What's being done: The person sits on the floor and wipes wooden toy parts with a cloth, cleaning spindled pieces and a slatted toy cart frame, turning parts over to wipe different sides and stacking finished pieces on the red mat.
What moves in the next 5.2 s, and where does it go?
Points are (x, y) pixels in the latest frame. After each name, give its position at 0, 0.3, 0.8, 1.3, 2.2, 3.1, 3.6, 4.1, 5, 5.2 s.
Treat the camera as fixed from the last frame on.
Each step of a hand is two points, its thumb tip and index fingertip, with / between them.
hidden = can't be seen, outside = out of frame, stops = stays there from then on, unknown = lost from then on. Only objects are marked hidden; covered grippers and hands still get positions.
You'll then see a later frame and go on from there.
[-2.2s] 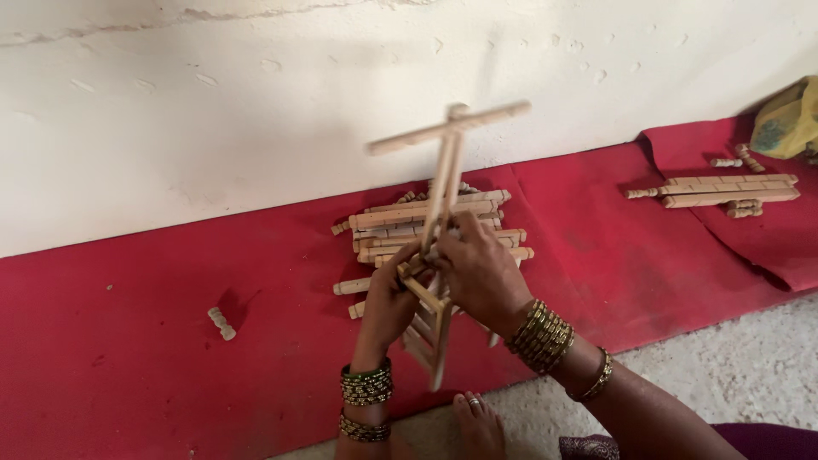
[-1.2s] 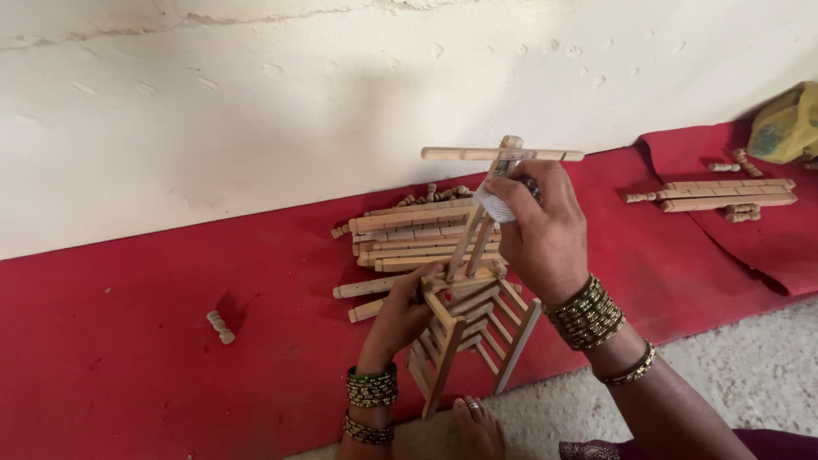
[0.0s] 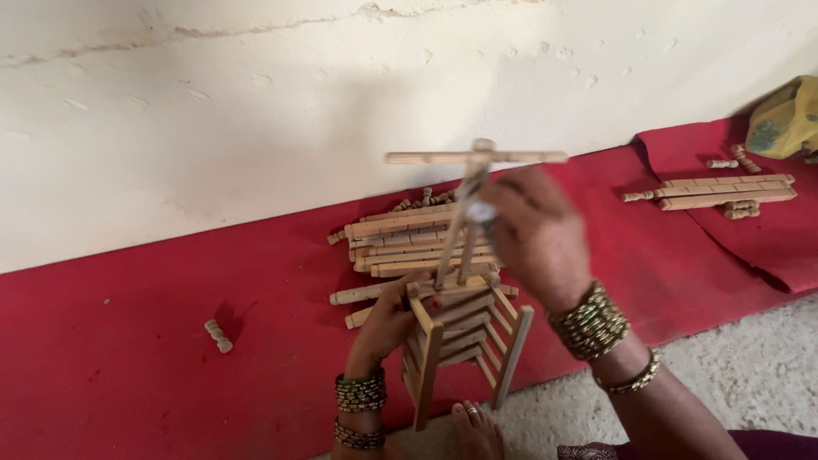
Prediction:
slatted wooden toy cart frame with T-shaped handle: (459, 307) (448, 304) (460, 293) (449, 282) (437, 334) (438, 300) (443, 295) (418, 299) (412, 324) (414, 335)
small pale grey cloth: (481, 208) (438, 250) (486, 195) (550, 152) (415, 241) (450, 216) (504, 204) (495, 232) (436, 231) (381, 257)
left hand: (435, 304)/(438, 270) (426, 290)/(427, 260) (440, 290)/(438, 261) (419, 300)/(427, 260) (445, 308)/(434, 275) (435, 314)/(433, 286) (417, 321)/(415, 292) (360, 280)/(366, 278) (341, 279)/(364, 244) (348, 268)/(378, 251)
right hand: (487, 208)/(482, 202) (456, 239)/(441, 243) (495, 209)/(484, 195) (549, 172)/(545, 147) (437, 248)/(408, 236) (475, 213)/(442, 207) (496, 215)/(492, 184) (480, 245)/(475, 227) (426, 239)/(419, 195) (400, 242)/(365, 221)

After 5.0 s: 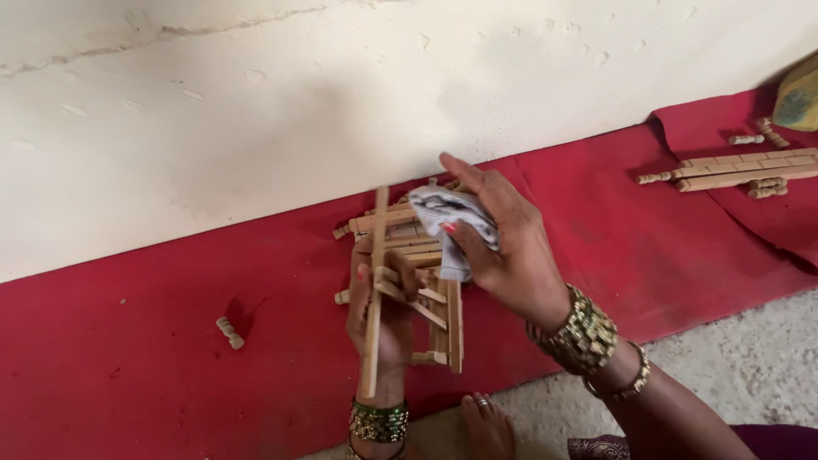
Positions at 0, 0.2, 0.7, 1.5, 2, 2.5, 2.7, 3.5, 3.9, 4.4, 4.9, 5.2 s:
slatted wooden toy cart frame with T-shaped handle: (432, 313) (434, 324) (432, 335) (397, 322) (397, 295) (419, 296) (413, 315) (421, 306) (420, 306) (415, 303) (425, 297) (408, 295)
small pale grey cloth: (454, 224) (401, 250) (388, 261) (385, 300) (387, 327) (398, 345) (393, 291) (436, 262) (434, 262) (448, 296) (484, 313) (468, 314)
left hand: (363, 272)/(383, 237) (369, 261)/(396, 243) (354, 285)/(373, 258) (285, 276)/(327, 251) (264, 292)/(303, 303) (272, 278)/(308, 302) (270, 283)/(308, 305) (273, 283)/(314, 309) (254, 286)/(294, 316) (251, 291)/(289, 320) (264, 287)/(301, 314) (238, 318)/(277, 324)
right hand: (444, 232)/(436, 189) (418, 235)/(385, 216) (385, 264)/(369, 255) (386, 307)/(380, 305) (394, 329)/(385, 334) (404, 365)/(404, 365) (398, 288)/(396, 304) (434, 291)/(435, 293) (445, 270)/(442, 267) (453, 310)/(451, 306) (483, 321)/(483, 330) (474, 354)/(469, 326)

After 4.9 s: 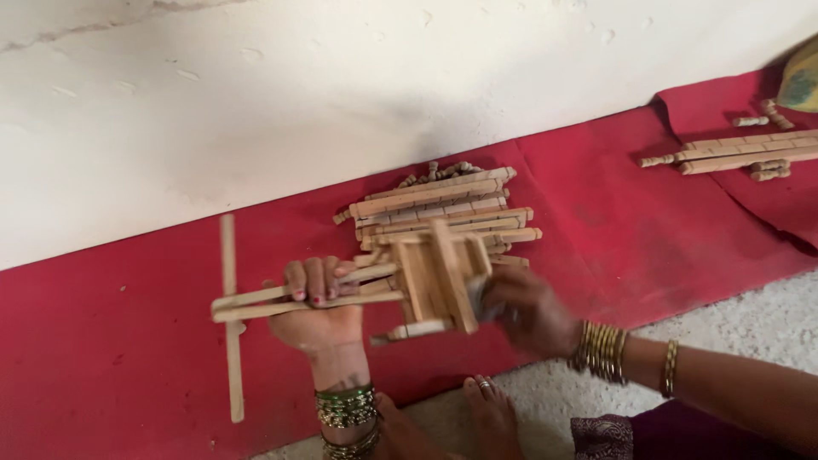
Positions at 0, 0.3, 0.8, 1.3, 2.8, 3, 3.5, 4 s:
slatted wooden toy cart frame with T-shaped handle: (422, 281) (404, 280) (417, 290) (436, 303) (456, 271) (449, 279) (442, 280) (436, 283)
small pale grey cloth: (482, 298) (465, 298) (487, 255) (494, 235) (425, 276) (435, 285) (431, 311) (446, 304)
left hand: (256, 272)/(294, 299) (231, 304)/(271, 309) (232, 283)/(288, 244) (351, 264)/(400, 233) (376, 274)/(404, 247) (378, 273)/(408, 247) (378, 271)/(409, 247) (368, 270)/(403, 247)
right hand: (481, 305)/(480, 314) (471, 339)/(466, 311) (469, 274)/(464, 250) (484, 253)/(465, 241) (431, 316)/(419, 297) (435, 293)/(427, 285) (430, 323)/(433, 323) (454, 312)/(444, 314)

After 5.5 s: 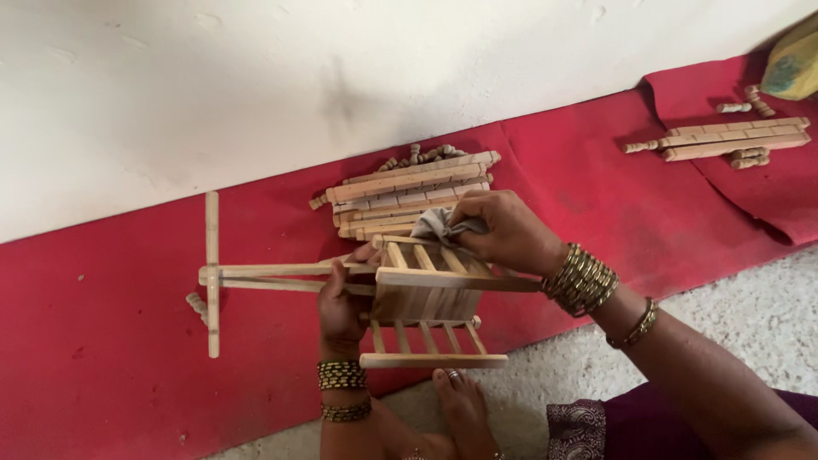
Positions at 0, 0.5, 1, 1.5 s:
slatted wooden toy cart frame with T-shaped handle: (412, 291) (425, 289) (414, 284) (381, 274)
left hand: (330, 256)/(377, 242) (353, 243)/(408, 240) (309, 247)/(310, 240) (359, 268)/(358, 279)
right hand: (460, 237)/(456, 231) (451, 282)/(446, 247) (445, 258)/(438, 242) (406, 238)/(395, 224)

